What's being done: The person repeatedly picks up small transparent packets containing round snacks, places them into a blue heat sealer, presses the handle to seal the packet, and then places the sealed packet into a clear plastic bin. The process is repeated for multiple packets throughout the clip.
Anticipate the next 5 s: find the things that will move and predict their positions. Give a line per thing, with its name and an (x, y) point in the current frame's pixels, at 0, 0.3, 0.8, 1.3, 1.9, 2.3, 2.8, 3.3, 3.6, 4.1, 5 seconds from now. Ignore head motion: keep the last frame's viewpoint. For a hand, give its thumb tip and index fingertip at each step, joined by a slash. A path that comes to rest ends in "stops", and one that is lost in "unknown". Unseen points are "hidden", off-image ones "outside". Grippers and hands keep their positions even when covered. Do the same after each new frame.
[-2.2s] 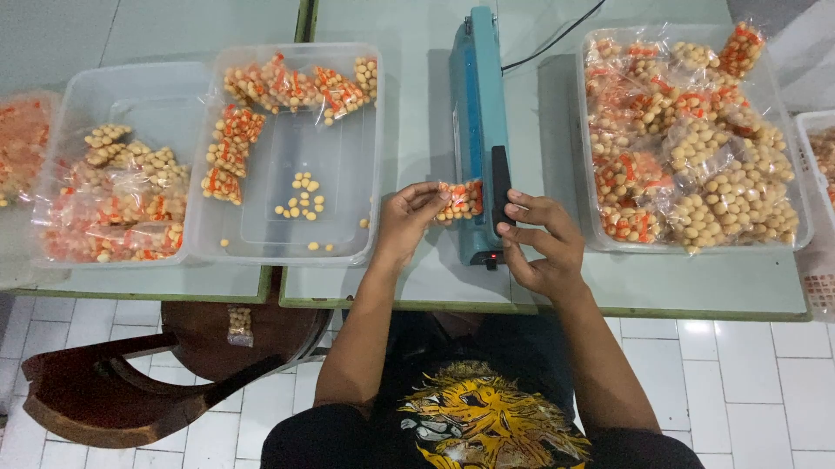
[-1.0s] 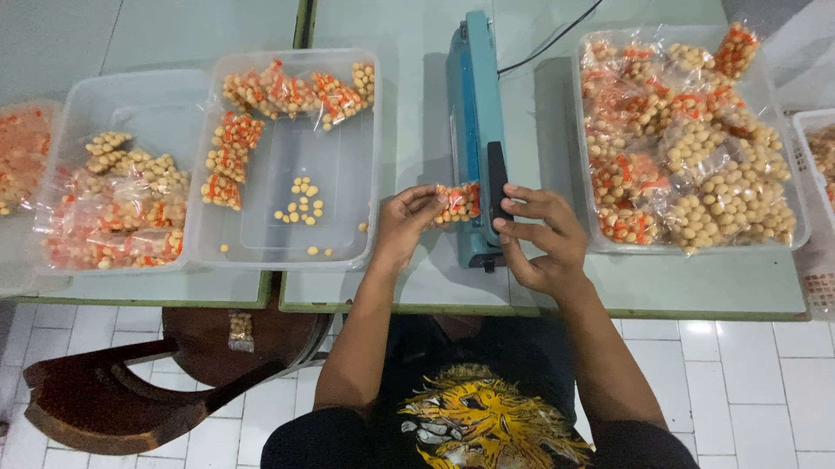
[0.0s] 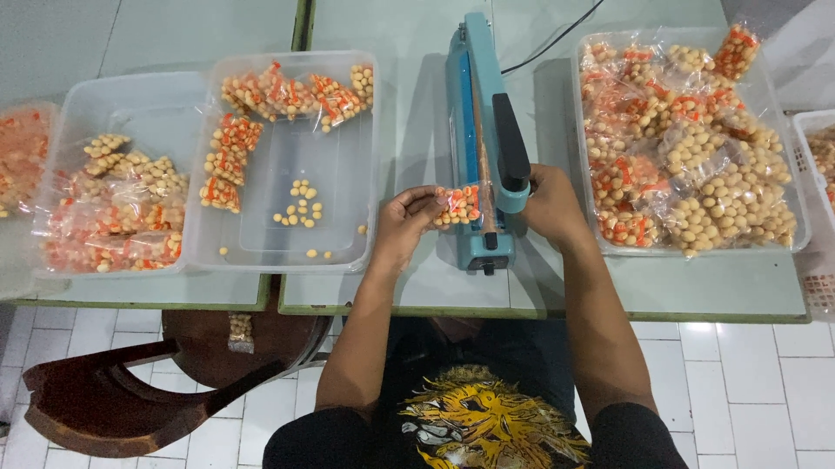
clear orange-printed snack packet: (459, 206) (460, 205) (470, 245) (484, 291) (484, 308) (488, 302) (499, 299) (656, 186) (738, 95) stops
clear orange-printed snack packet: (221, 194) (221, 194) (221, 194) (221, 194) (221, 194) (221, 194) (221, 194) (221, 194) (221, 194) (208, 200) (462, 281)
left hand: (445, 199)/(440, 190) (445, 199)/(437, 189) (455, 241)/(449, 222) (466, 272)/(456, 245) (455, 278)/(445, 251) (457, 279)/(448, 253) (471, 285)/(461, 256) (300, 241)/(293, 226) (207, 201)/(166, 195) (182, 199)/(184, 187) (448, 280)/(455, 263)
right hand: (494, 191)/(496, 188) (496, 184)/(495, 188) (499, 225)/(492, 223) (524, 249)/(518, 238) (518, 284)/(515, 288) (528, 287)/(522, 293) (532, 284)/(527, 283) (707, 166)/(702, 183) (758, 136)/(792, 125) (723, 181)/(739, 174) (493, 284)/(490, 275)

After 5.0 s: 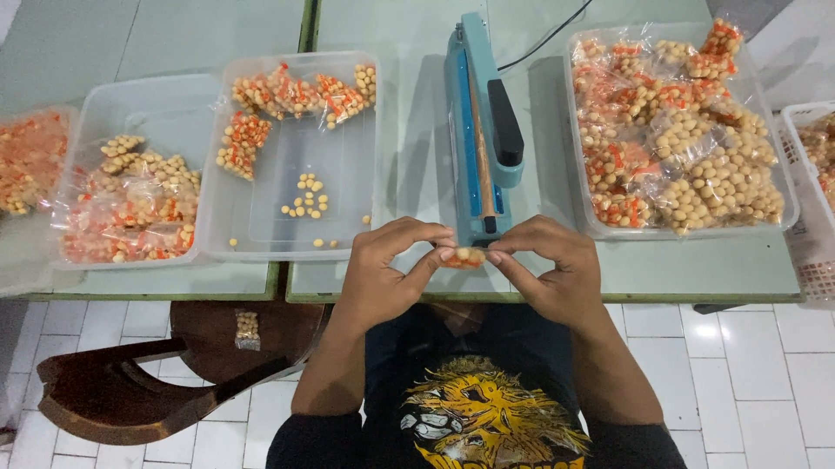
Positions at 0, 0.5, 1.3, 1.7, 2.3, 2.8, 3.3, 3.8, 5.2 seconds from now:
clear orange-printed snack packet: (462, 257) (452, 229) (463, 205) (460, 201) (458, 195) stops
left hand: (448, 247)/(453, 230) (453, 211)/(453, 194) (443, 198)/(435, 191) (449, 194)/(446, 191) (445, 186)/(441, 182) stops
right hand: (490, 253)/(487, 244) (478, 240)/(479, 244) (509, 200)/(503, 205) (508, 206)/(506, 210) (539, 159)/(530, 127) (499, 206)/(492, 200) (499, 213)/(491, 211) stops

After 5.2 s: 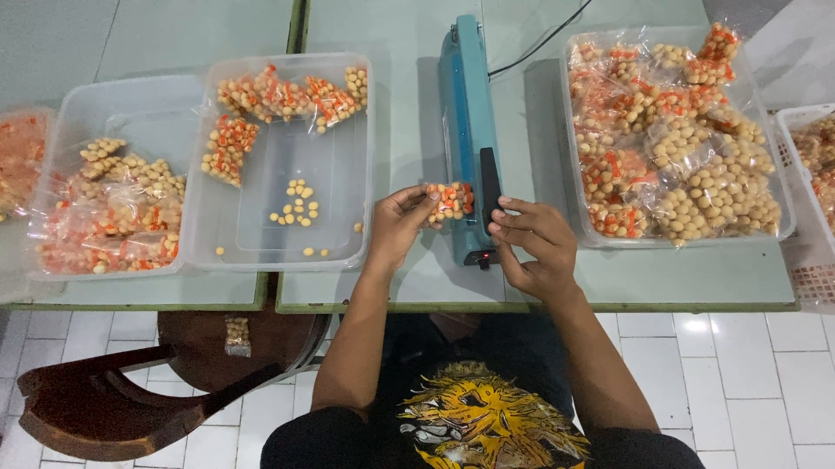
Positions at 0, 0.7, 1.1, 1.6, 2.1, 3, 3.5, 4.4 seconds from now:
clear orange-printed snack packet: (451, 201) (450, 200) (452, 201) (451, 201) (453, 202) (468, 266) (483, 279) (482, 263)
left hand: (438, 194)/(436, 189) (438, 193)/(434, 189) (437, 194)/(434, 189) (437, 193)/(433, 188) (434, 199)/(431, 187) (463, 277)/(461, 251) (479, 288)/(477, 264) (476, 274)/(474, 250)
right hand: (494, 229)/(489, 231) (501, 205)/(492, 199) (528, 160)/(523, 143) (493, 184)/(494, 186) (494, 181)/(490, 181) (484, 228)/(485, 240) (503, 244)/(498, 246) (518, 256)/(516, 255)

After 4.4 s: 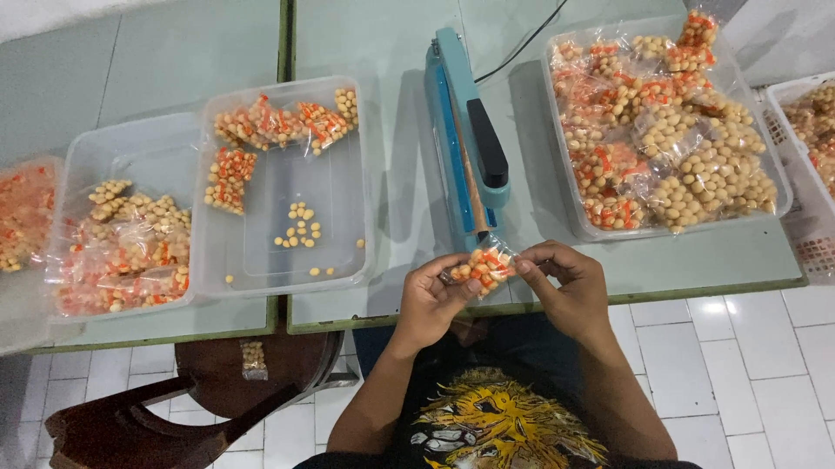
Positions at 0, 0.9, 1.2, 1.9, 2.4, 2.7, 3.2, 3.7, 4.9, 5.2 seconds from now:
clear orange-printed snack packet: (484, 270) (619, 197) (656, 156) stops
clear orange-printed snack packet: (226, 195) (226, 195) (226, 195) (216, 195) (421, 248) (460, 271) (471, 274) (454, 267) (456, 220) (449, 215)
left hand: (479, 281)/(475, 258) (440, 264)/(439, 237) (218, 209)/(186, 205) (195, 194)/(199, 183) (399, 236)/(403, 219) (452, 260)/(460, 241) (451, 262)/(453, 252) (447, 242)/(455, 241) (439, 215)/(436, 208) (431, 210)/(427, 201)
right hand: (518, 260)/(516, 259) (636, 200)/(642, 207) (680, 153)/(717, 136) (696, 200)/(706, 192) (494, 253)/(499, 220) (471, 263)/(467, 245) (476, 265)/(486, 260) (493, 259)/(493, 257) (497, 223)/(495, 225) (515, 204)/(519, 198)

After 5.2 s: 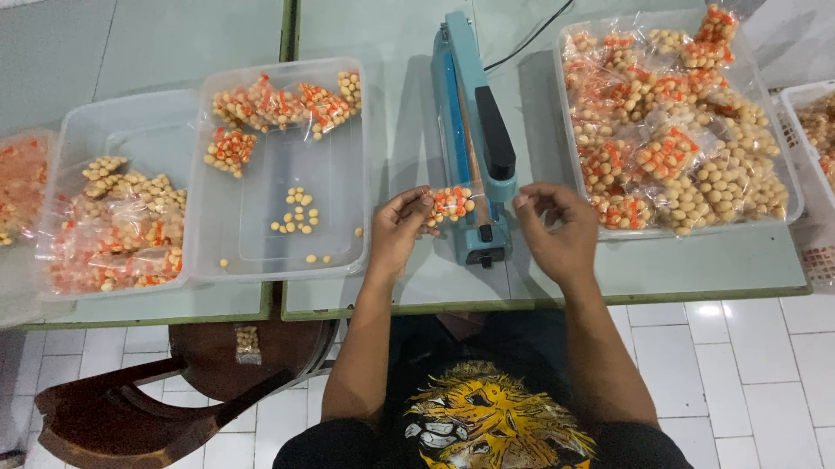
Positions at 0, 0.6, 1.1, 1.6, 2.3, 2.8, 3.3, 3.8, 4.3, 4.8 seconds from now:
clear orange-printed snack packet: (450, 205) (447, 211) (466, 262) (468, 273) (472, 269) (470, 275) (492, 270) (472, 265) (465, 253) (453, 223)
left hand: (431, 198)/(428, 190) (426, 215)/(427, 199) (467, 295)/(453, 247) (473, 297)/(452, 262) (459, 257)/(460, 251) (462, 262)/(465, 257) (417, 247)/(425, 240) (452, 250)/(460, 247) (457, 237)/(458, 234) (453, 192)/(457, 191)
right hand: (519, 195)/(522, 190) (495, 216)/(509, 196) (459, 267)/(464, 249) (494, 267)/(492, 257) (499, 252)/(490, 248) (482, 265)/(481, 259) (517, 248)/(509, 241) (497, 254)/(498, 246) (488, 249)/(485, 236) (485, 216)/(482, 220)

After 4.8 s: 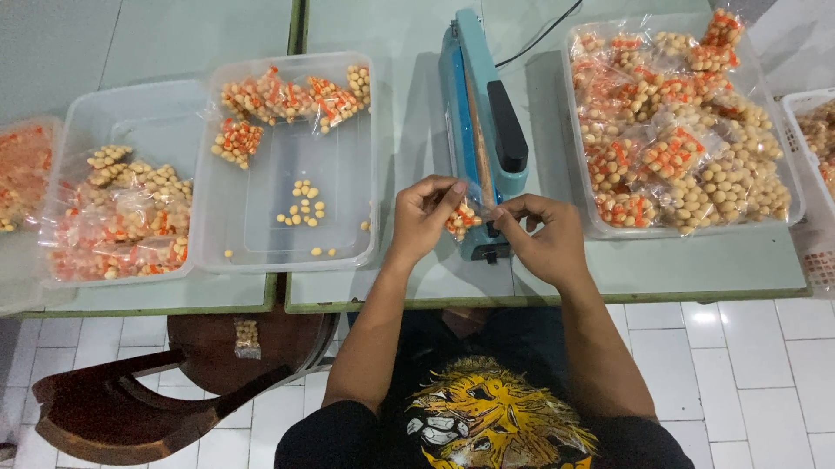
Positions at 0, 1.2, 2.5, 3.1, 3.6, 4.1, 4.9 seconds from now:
clear orange-printed snack packet: (462, 216) (460, 199) (458, 192) stops
left hand: (463, 185)/(467, 184) (445, 194)/(443, 186) (444, 187)/(441, 181) stops

